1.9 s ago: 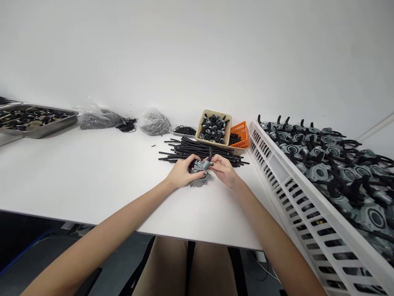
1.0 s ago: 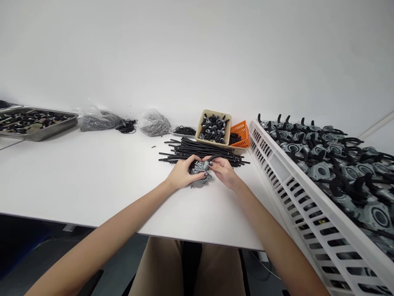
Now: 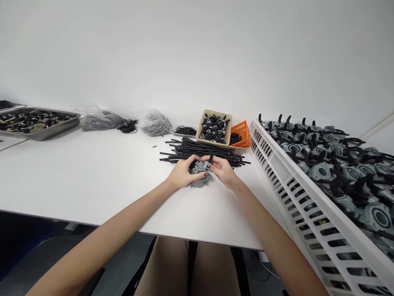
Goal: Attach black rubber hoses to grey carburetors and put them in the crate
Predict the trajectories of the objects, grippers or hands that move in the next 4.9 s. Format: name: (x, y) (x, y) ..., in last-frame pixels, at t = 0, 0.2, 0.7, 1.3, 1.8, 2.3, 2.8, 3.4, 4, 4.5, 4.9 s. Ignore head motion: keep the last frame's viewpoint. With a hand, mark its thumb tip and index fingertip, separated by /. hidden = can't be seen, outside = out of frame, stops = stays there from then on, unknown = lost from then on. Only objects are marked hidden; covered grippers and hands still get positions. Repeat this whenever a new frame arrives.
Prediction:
grey carburetor: (200, 173) (200, 172) (200, 172) (200, 173) (200, 172) (199, 173) (202, 176) (184, 153) (162, 143) (169, 146) (175, 149)
long black rubber hose: hidden hidden hidden hidden hidden hidden hidden hidden hidden (221, 147) (233, 152)
metal cap with curved black boot: (211, 160) (210, 158) (211, 160) (212, 161) (212, 160) (210, 161) (209, 157) (181, 132) (149, 122) (160, 125) (168, 128)
left hand: (206, 173)/(202, 162) (205, 173)/(202, 162) (206, 173)/(202, 163) (206, 173)/(202, 162) (206, 174)/(202, 163) (204, 172)/(201, 158) (202, 167)/(208, 165) (180, 145)/(185, 144) (152, 131)/(163, 133) (163, 136)/(168, 137) (171, 140)/(173, 139)
right hand: (206, 166)/(203, 160) (208, 165)/(205, 160) (207, 164)/(207, 161) (209, 162)/(205, 159) (208, 162)/(206, 160) (204, 166)/(202, 160) (208, 159)/(203, 156) (230, 156)/(225, 156) (214, 156)/(211, 153) (225, 151)/(220, 145) (239, 144)/(231, 150)

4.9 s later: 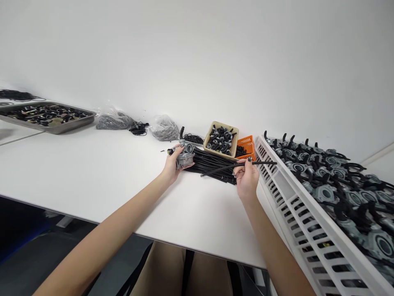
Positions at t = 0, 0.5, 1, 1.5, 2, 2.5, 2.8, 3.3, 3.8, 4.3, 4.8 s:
grey carburetor: (185, 155) (194, 162) (195, 163) (195, 163) (194, 162) (193, 162) (193, 163) (197, 164) (199, 164) (197, 167) (201, 174)
long black rubber hose: (241, 164) (235, 165) (235, 166) (232, 172) (234, 175) (237, 180) (234, 181) (240, 188) (218, 165) (208, 169) (192, 165)
metal cap with curved black boot: (182, 136) (193, 145) (194, 145) (194, 145) (191, 144) (189, 144) (190, 145) (194, 145) (196, 144) (200, 148) (208, 152)
left hand: (184, 147)/(184, 146) (195, 156)/(191, 153) (196, 157)/(192, 153) (196, 157)/(192, 154) (195, 156)/(191, 154) (195, 155)/(188, 153) (195, 157)/(187, 153) (197, 157)/(191, 154) (197, 157)/(197, 156) (185, 151)/(201, 156) (194, 162)/(204, 169)
right hand: (247, 158)/(239, 163) (249, 159)/(241, 163) (227, 163)/(224, 166) (207, 170)/(208, 174) (205, 173)/(205, 174) (204, 174)/(205, 176) (203, 175)/(203, 176) (205, 173)/(206, 176) (208, 170)/(213, 170) (205, 175)/(209, 159) (205, 186)/(211, 154)

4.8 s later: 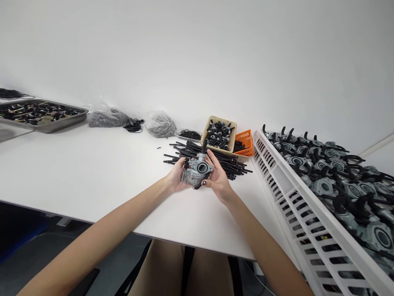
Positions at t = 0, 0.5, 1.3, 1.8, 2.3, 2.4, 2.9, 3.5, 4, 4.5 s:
grey carburetor: (198, 170) (198, 167) (192, 160) (194, 161) (195, 162) (196, 163) (199, 165) (200, 166) (194, 165) (203, 185)
long black rubber hose: (188, 162) (183, 168) (197, 161) (199, 162) (200, 164) (200, 164) (201, 164) (201, 167) (194, 172) (196, 193)
metal cap with curved black boot: (204, 148) (203, 147) (196, 143) (199, 143) (200, 145) (201, 145) (206, 149) (205, 152) (198, 146) (216, 169)
left hand: (191, 159)/(201, 165) (193, 158)/(200, 156) (194, 156)/(189, 147) (195, 157)/(191, 149) (195, 158)/(192, 149) (196, 159)/(193, 149) (200, 162)/(198, 152) (201, 163)/(199, 152) (188, 153)/(200, 155) (198, 160)/(213, 175)
right hand: (202, 183)/(207, 150) (204, 175)/(211, 151) (202, 171)/(203, 171) (204, 171)/(208, 171) (204, 171)/(207, 172) (204, 171)/(207, 173) (203, 170)/(207, 156) (201, 171)/(206, 157) (212, 164)/(210, 154) (214, 167)/(212, 165)

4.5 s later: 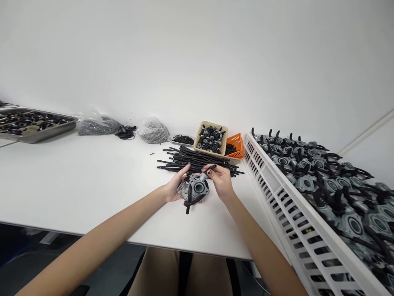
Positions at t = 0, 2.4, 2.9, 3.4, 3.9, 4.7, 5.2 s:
grey carburetor: (196, 188) outside hidden hidden hidden hidden hidden
metal cap with curved black boot: hidden hidden hidden hidden (218, 140) (204, 167) (196, 173)
left hand: (191, 164)/(206, 178) (200, 179)/(206, 172) (202, 181)/(205, 173) (198, 181)/(202, 181) (195, 182)/(200, 183) (198, 181)/(198, 167) (195, 177)/(197, 168)
right hand: (206, 170)/(204, 169) outside outside (214, 208)/(205, 202) (219, 144)/(214, 144) (205, 163)/(206, 159) (201, 175)/(199, 170)

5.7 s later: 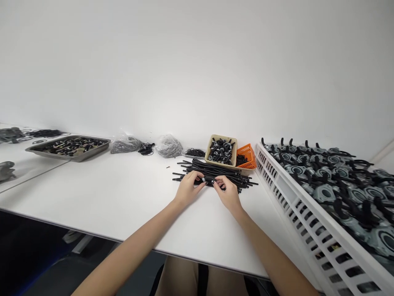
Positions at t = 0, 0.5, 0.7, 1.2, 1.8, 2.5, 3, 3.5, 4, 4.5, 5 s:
metal cap with curved black boot: (209, 182) (210, 186) (210, 187) (208, 188) stops
left hand: (204, 182)/(203, 178) (210, 190)/(206, 188) (211, 191)/(207, 189) (211, 190)/(207, 188) (211, 193)/(208, 191) (210, 193)/(208, 192) (210, 194)/(208, 192) (211, 193)/(207, 192) (211, 194)/(207, 193) (211, 193)/(207, 192) (210, 190)/(207, 187)
right hand: (216, 183)/(214, 181) (213, 184)/(220, 189) (214, 185)/(220, 191) (212, 186)/(220, 192) (213, 186)/(221, 194) (210, 186)/(215, 197) (210, 186)/(215, 197) (210, 186)/(215, 197) (210, 186)/(214, 196) (211, 185)/(215, 195) (210, 187)/(214, 186)

